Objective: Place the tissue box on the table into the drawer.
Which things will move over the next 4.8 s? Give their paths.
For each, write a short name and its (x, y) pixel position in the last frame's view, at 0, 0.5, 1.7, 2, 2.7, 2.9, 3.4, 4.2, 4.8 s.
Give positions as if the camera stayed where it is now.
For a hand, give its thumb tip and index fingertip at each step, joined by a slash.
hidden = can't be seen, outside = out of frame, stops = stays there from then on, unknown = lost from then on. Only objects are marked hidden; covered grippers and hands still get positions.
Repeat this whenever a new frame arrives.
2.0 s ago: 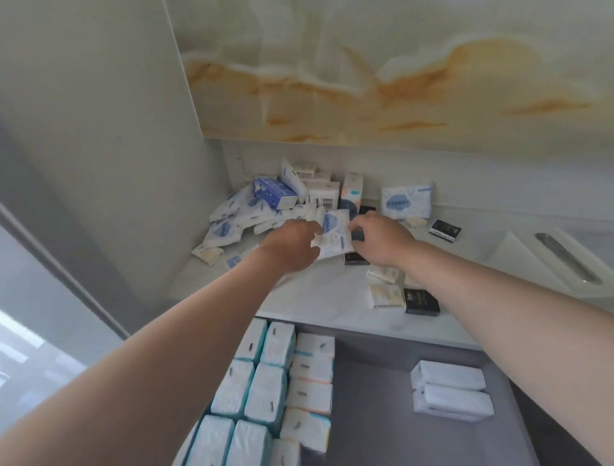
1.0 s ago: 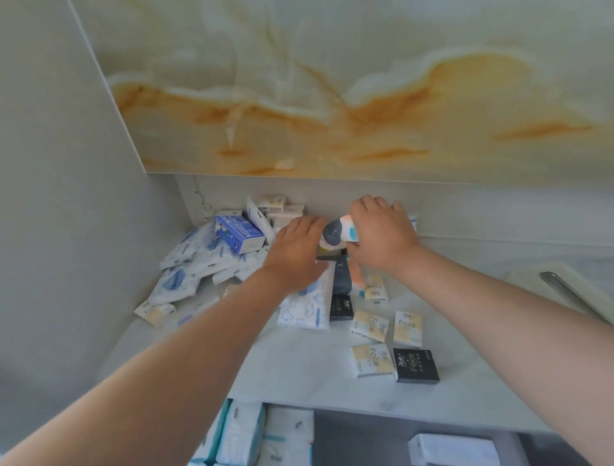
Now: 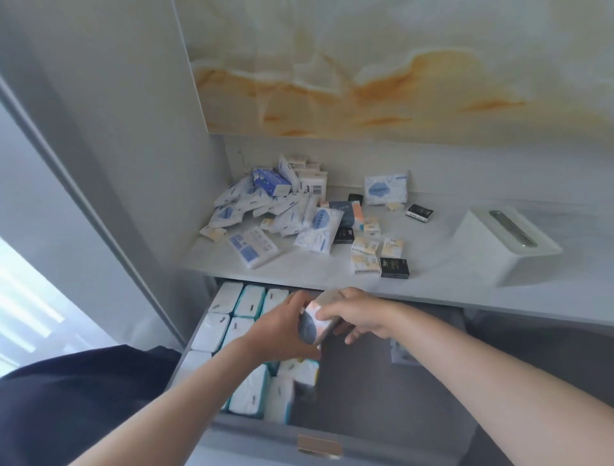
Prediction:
white, navy and peach tissue pack: (317, 320) (324, 380) (301, 401) stops
navy and peach tissue pack: (346, 213) (346, 213) (346, 213) (346, 213) (346, 213) (346, 213) (346, 213) (350, 201) (328, 255)
left hand: (320, 351)/(314, 309) (290, 387)/(310, 366) (299, 402)/(305, 349) (294, 398)/(305, 341) (303, 367)/(311, 333) (312, 325)/(318, 302) (342, 228)/(349, 209) (335, 221)/(340, 185) (333, 282)/(317, 240)
right hand: (316, 318)/(322, 310) (342, 394)/(315, 347) (305, 406)/(321, 373) (306, 400)/(305, 363) (327, 355)/(319, 339) (334, 305)/(325, 299) (364, 224)/(355, 216) (365, 218)/(358, 181) (335, 254)/(332, 248)

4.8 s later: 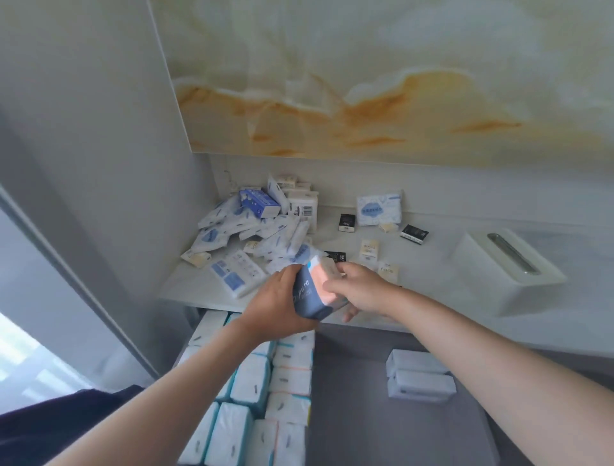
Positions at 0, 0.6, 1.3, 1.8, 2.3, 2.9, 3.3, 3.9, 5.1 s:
navy and peach tissue pack: (318, 287) (332, 375) (323, 351) stops
white tissue pack with barcode: (302, 208) (302, 208) (302, 208) (302, 208) (299, 201) (316, 203) (319, 248) (334, 397) (324, 393)
left hand: (323, 319)/(306, 271) (292, 370)/(300, 337) (303, 369)/(312, 340) (303, 290)/(310, 284) (289, 241)/(289, 221) (293, 238)/(286, 211) (323, 274)/(307, 224) (316, 399)/(324, 350) (311, 390)/(320, 368)
right hand: (325, 288)/(322, 280) (333, 374)/(353, 350) (322, 370)/(330, 349) (322, 297)/(313, 298) (306, 211)/(303, 185) (321, 213)/(322, 190) (308, 253)/(327, 223) (338, 406)/(335, 349) (321, 415)/(323, 356)

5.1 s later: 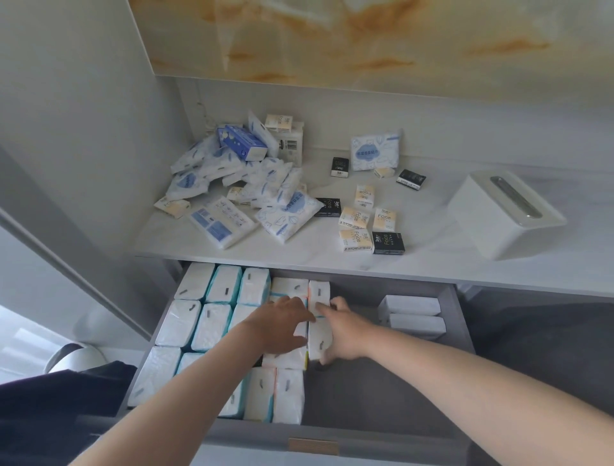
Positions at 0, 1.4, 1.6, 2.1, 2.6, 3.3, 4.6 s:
white tissue pack with barcode: (291, 142) (285, 143) (292, 137) (319, 142) (318, 230) (346, 380) (318, 390)
small yellow and white tissue packet: (278, 122) (279, 141) (284, 147) (298, 170) (296, 200) stops
left hand: (308, 337)/(317, 315) (273, 167)/(275, 132) (275, 171)/(278, 141) (298, 188)/(288, 146) (329, 261)/(303, 199) (304, 373)/(314, 337) (310, 391)/(316, 327)
right hand: (319, 359)/(318, 304) (287, 156)/(283, 125) (301, 148)/(293, 130) (327, 163)/(331, 135) (313, 247)/(323, 211) (350, 382)/(330, 324) (326, 371)/(319, 338)

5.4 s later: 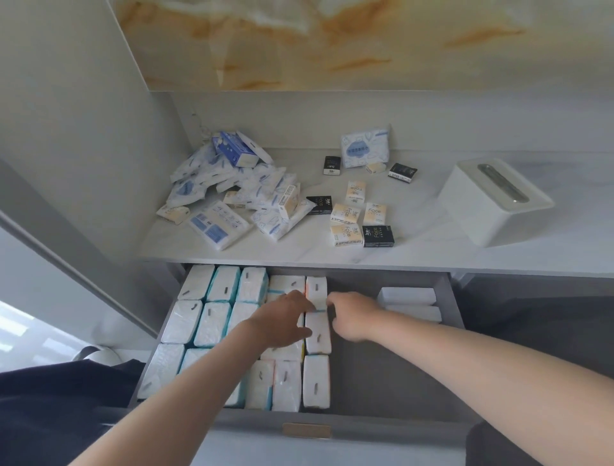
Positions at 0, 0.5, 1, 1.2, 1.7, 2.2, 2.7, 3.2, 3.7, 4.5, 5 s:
small yellow and white tissue packet: (346, 234) (351, 233) (320, 238) (309, 242) (284, 298) (283, 303) (279, 284) stops
small yellow and white tissue packet: (375, 214) (372, 212) (362, 212) (356, 208) (312, 294) (306, 304) (296, 285) stops
small yellow and white tissue packet: (345, 213) (345, 213) (345, 213) (345, 213) (345, 213) (345, 213) (345, 213) (345, 213) (345, 213) (317, 232) (278, 284)
small yellow and white tissue packet: (356, 192) (356, 192) (356, 192) (356, 192) (356, 192) (356, 192) (356, 192) (356, 192) (356, 192) (346, 200) (322, 243)
left hand: (313, 328)/(316, 304) (347, 239)/(351, 219) (326, 247)/(318, 221) (319, 249)/(307, 222) (291, 302)/(286, 285) (276, 320)/(279, 288) (267, 300)/(274, 289) (286, 284)/(288, 266) (320, 224)/(349, 202) (321, 239)/(311, 219) (286, 291)/(285, 270)
right hand: (336, 318)/(326, 306) (384, 221)/(374, 197) (365, 222)/(366, 192) (355, 222)/(360, 185) (313, 308)/(311, 294) (319, 312)/(306, 300) (308, 293)/(303, 277) (315, 285)/(310, 279) (379, 229)/(376, 211) (357, 217)/(340, 209) (328, 254)/(317, 235)

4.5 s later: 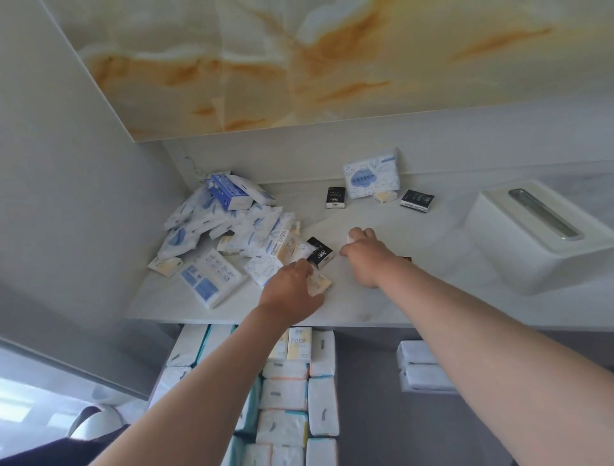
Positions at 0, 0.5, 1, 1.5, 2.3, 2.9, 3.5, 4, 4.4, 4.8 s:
small yellow and white tissue packet: (318, 282) (272, 350) (285, 394) (275, 386) (276, 378) stops
small yellow and white tissue packet: (351, 240) (323, 298) (320, 393) (302, 406) (296, 378) stops
small yellow and white tissue packet: (281, 246) (281, 246) (281, 246) (281, 246) (281, 246) (281, 246) (237, 259) (229, 280) (243, 295) (250, 333)
small yellow and white tissue packet: (165, 265) (165, 265) (165, 265) (165, 265) (165, 265) (165, 265) (158, 272) (179, 277) (162, 303) (192, 321)
flat white pack with blue rectangles: (211, 278) (211, 278) (211, 278) (211, 278) (211, 278) (211, 278) (211, 278) (211, 278) (199, 299) (221, 305)
left hand: (322, 292)/(310, 268) (279, 363)/(279, 334) (294, 413)/(281, 369) (265, 397)/(274, 364) (267, 392)/(277, 350) (249, 312)/(253, 291) (178, 272)/(174, 256) (178, 282)/(170, 275) (163, 315)/(138, 303) (192, 335)/(174, 317)
right hand: (364, 262)/(344, 251) (329, 314)/(316, 290) (303, 407)/(322, 400) (317, 430)/(299, 362) (296, 400)/(296, 353) (276, 296)/(271, 285) (231, 276)/(221, 231) (218, 299)/(209, 263) (231, 315)/(221, 274) (237, 350)/(222, 314)

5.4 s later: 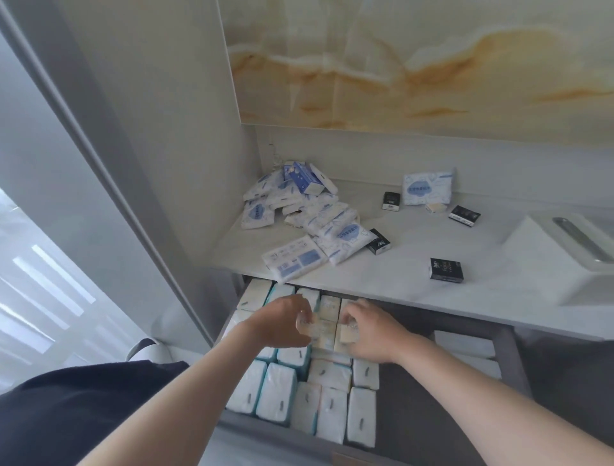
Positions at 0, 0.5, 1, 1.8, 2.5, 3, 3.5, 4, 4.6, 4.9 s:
small yellow and white tissue packet: (347, 332) (343, 379) (338, 369) (347, 375) (347, 375) hidden hidden hidden hidden hidden
small yellow and white tissue packet: (306, 325) (319, 373) (317, 365) (322, 367) (322, 367) hidden hidden hidden hidden hidden
small yellow and white tissue packet: hidden hidden hidden hidden hidden (376, 212) (389, 225) (398, 222) (411, 226) (414, 234)
small yellow and white tissue packet: (436, 207) (436, 207) (436, 207) (436, 207) (436, 207) (436, 207) (429, 206) (424, 213) (415, 216) (420, 226)
left hand: (308, 339)/(310, 319) (319, 387)/(323, 364) (315, 382)/(330, 336) (326, 258)/(326, 230) (303, 230)/(314, 211) (340, 223)/(341, 205) (385, 224)/(390, 219) (401, 226)/(395, 212) (413, 239)/(415, 215) (415, 248)/(418, 215)
right hand: (345, 347)/(341, 322) (350, 394)/(341, 365) (335, 384)/(338, 335) (346, 245)/(347, 212) (355, 222)/(344, 217) (387, 219)/(380, 204) (439, 213)/(433, 201) (436, 224)/(430, 224) (442, 231)/(418, 206) (443, 220)/(422, 218)

